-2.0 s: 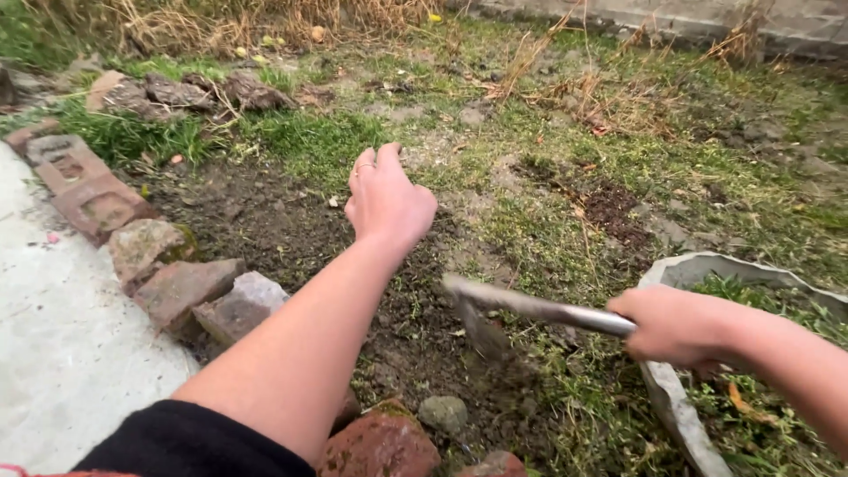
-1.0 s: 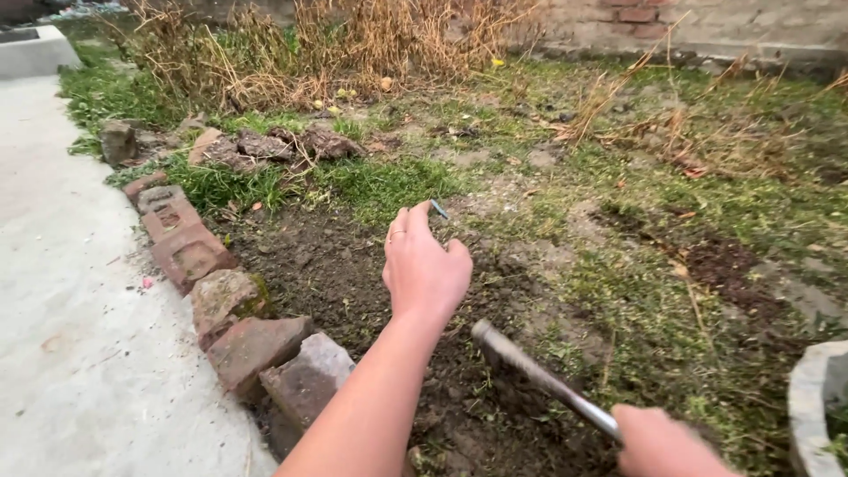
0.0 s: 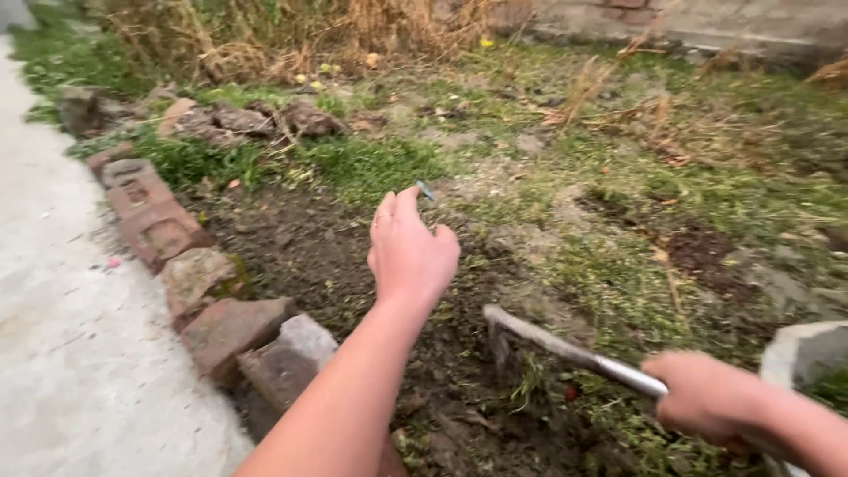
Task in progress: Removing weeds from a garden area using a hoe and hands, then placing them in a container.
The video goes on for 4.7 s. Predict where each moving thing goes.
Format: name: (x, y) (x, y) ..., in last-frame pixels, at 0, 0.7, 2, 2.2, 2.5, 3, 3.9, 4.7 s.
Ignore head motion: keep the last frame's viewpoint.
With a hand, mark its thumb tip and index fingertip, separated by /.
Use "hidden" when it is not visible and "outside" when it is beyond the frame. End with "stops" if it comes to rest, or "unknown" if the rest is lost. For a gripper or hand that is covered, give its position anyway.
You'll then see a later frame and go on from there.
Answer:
metal hand hoe: (570, 352) (599, 343) (647, 354) (666, 282) (685, 374) (670, 350) (691, 358) (695, 386)
left hand: (438, 228)/(415, 190) (467, 238)/(445, 193) (488, 246)/(463, 202) (509, 250)/(483, 202) (525, 240)/(501, 191) (552, 260)/(535, 206) (638, 181)/(607, 138) (643, 249)/(634, 203)
right hand: (673, 408)/(665, 406) (704, 401)/(688, 404) (771, 425)/(748, 422) (744, 380)/(732, 376) (781, 454)/(752, 450) (721, 429)/(714, 417) (750, 445)/(738, 451) (713, 466)/(712, 469)

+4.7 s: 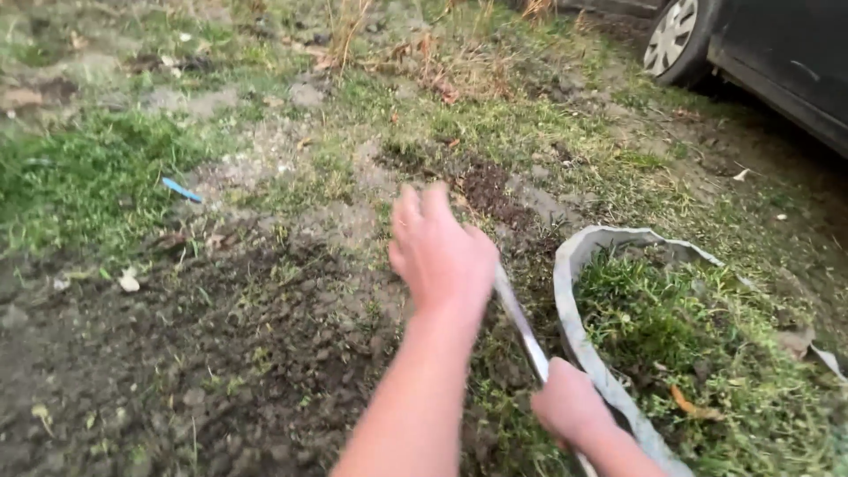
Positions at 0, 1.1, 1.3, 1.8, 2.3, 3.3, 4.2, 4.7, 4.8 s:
metal hand hoe: (522, 329) (529, 322) (509, 282) (540, 321) (516, 378) (584, 192) (494, 217) (522, 257) (536, 198)
left hand: (463, 237)/(441, 184) (390, 234)/(385, 178) (392, 236)/(378, 181) (373, 231)/(365, 158) (371, 231)/(362, 154) (416, 200)/(400, 138) (372, 187)/(352, 126) (388, 185)/(371, 126) (384, 186)/(369, 129)
right hand: (550, 395)/(549, 395) (623, 421)/(604, 401) (532, 360)/(541, 341) (645, 393)/(632, 391) (601, 425)/(577, 430) (585, 273)/(595, 265) (512, 282)/(511, 275) (566, 324)/(563, 322) (568, 273)/(569, 266)

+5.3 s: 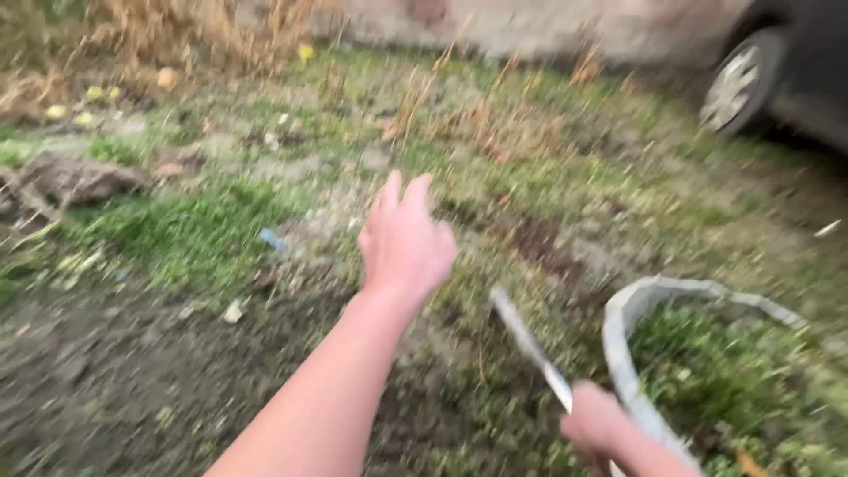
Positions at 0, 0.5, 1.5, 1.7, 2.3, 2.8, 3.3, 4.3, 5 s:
metal hand hoe: (538, 355) (584, 285) (591, 392) (587, 331) (519, 321) (559, 373) (533, 389) (560, 378) (570, 372)
left hand: (436, 229)/(426, 177) (454, 213)/(438, 160) (473, 207)/(466, 142) (458, 204)/(450, 142) (406, 210)/(391, 164) (438, 210)/(429, 158) (433, 213)/(426, 159) (431, 216)/(428, 156) (443, 232)/(434, 175)
right hand: (572, 423)/(578, 419) (661, 377)/(635, 373) outside (649, 439)/(636, 422) (552, 388)/(556, 371) (624, 456)/(630, 445) (593, 457)/(589, 452) (637, 456)/(626, 452) (594, 454)/(598, 447)

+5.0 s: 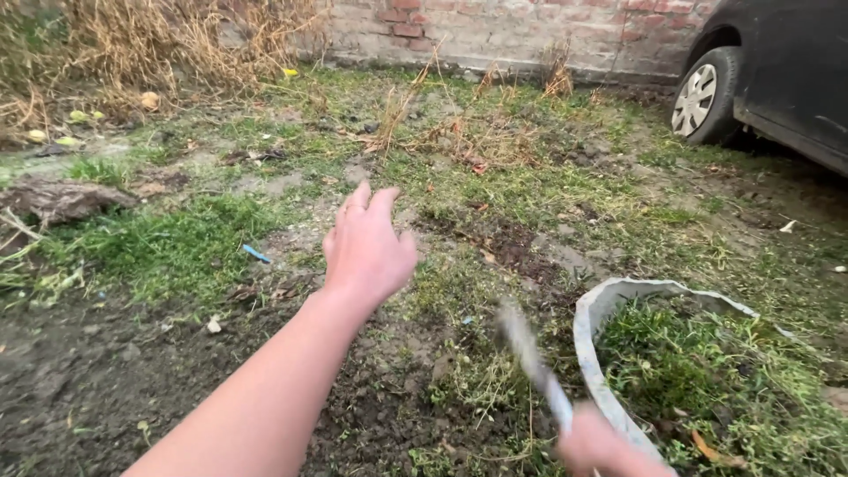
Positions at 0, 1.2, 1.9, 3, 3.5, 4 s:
metal hand hoe: (541, 371) (552, 389) (582, 274) (533, 339) (548, 332) (566, 301)
left hand: (405, 241)/(396, 188) (416, 230)/(411, 180) (415, 247)/(408, 196) (428, 376)/(411, 351) (410, 425)/(415, 421) (470, 302)/(450, 318)
right hand: (565, 448)/(568, 441) (608, 468)/(609, 465) (596, 333)/(597, 329) (614, 421)/(593, 406) (579, 410)/(573, 395) (603, 388)/(604, 390)

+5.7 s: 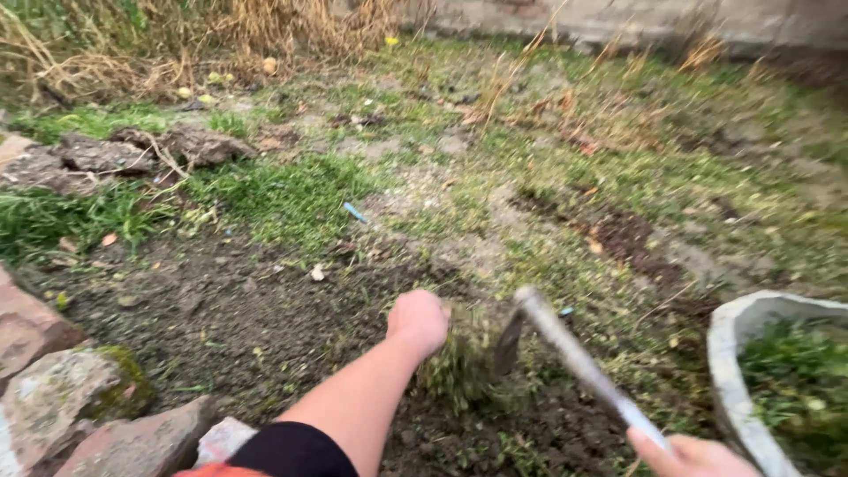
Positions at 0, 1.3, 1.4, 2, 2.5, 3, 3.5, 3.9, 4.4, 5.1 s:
metal hand hoe: (583, 364) outside outside (686, 276) (620, 370) (620, 396) (612, 370) (608, 372) (603, 383) (599, 391)
clump of green weeds with soil: (454, 371) outside outside hidden hidden hidden hidden hidden hidden hidden
small tuft of green weeds: hidden hidden hidden hidden hidden hidden hidden (537, 459) outside outside
left hand: (443, 309)/(440, 328) outside (831, 222)/(761, 242) (500, 300)/(501, 300) (462, 321)/(475, 319) (452, 329)/(464, 336) (500, 376)/(477, 386) (496, 411)/(497, 400) (543, 462)/(530, 457) (517, 447)/(506, 456)
right hand: (631, 432)/outside outside outside (700, 319)/(726, 353) (643, 428)/(663, 470) (687, 459)/outside (650, 418)/(679, 451) (642, 408)/(674, 437) (641, 421)/(671, 444) (639, 435)/(674, 457)

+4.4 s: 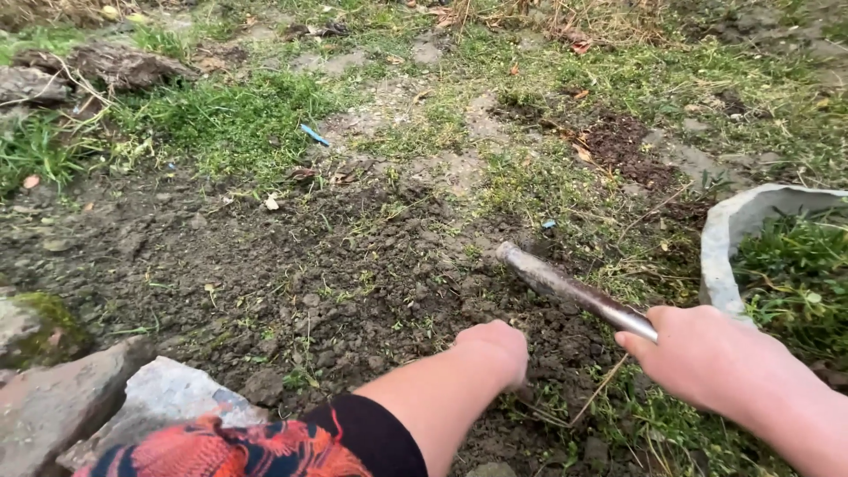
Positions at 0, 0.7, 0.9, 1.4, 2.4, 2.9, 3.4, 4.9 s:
metal hand hoe: (583, 294) (578, 303) (578, 302) (652, 269) outside (789, 346) hidden hidden
small tuft of green weeds: (527, 401) (529, 402) (534, 397) (473, 209) outside hidden hidden hidden
left hand: (519, 379)/(506, 374) (493, 366)/(483, 375) (496, 370)/(492, 380) (432, 245)/(438, 262) (719, 250)/(659, 225) (458, 246)/(444, 251) (455, 229)/(469, 232) (489, 280)/(472, 287)
right hand: (623, 330)/(653, 352) (619, 345)/(656, 365) (618, 347)/(656, 358) (699, 323)/(717, 343) outside outside unknown

